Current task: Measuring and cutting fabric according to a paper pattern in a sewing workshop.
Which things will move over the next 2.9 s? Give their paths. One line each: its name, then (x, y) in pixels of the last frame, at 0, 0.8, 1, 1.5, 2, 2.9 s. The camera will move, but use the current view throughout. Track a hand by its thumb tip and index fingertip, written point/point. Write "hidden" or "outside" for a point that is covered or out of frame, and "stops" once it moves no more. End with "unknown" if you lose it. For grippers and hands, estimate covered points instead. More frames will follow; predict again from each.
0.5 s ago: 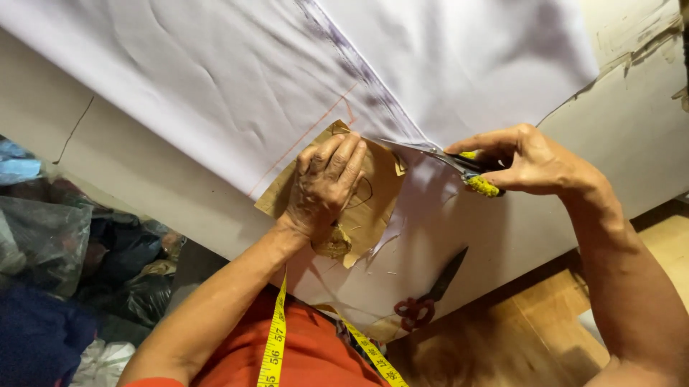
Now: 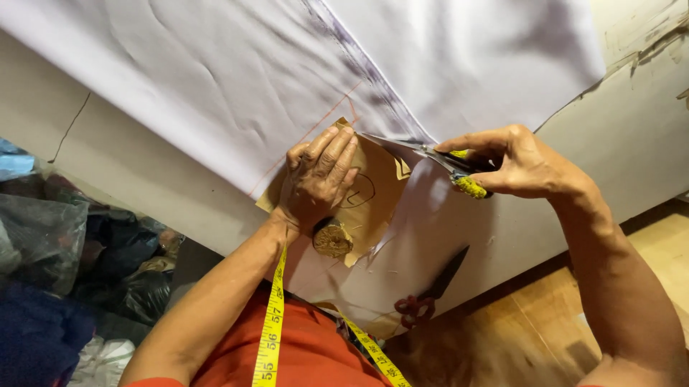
yellow-and-black-handled scissors: (439, 158) (433, 157) (431, 158) (428, 160) (424, 161) (372, 197)
left hand: (355, 164)/(357, 140) (356, 163)/(356, 138) (356, 162)/(355, 137) (355, 162)/(355, 137) (358, 167)/(355, 137) (330, 164)/(345, 145)
right hand: (464, 183)/(437, 155) (457, 184)/(431, 153) (457, 185)/(431, 154) (450, 186)/(427, 153) (452, 189)/(428, 157) (367, 213)/(374, 176)

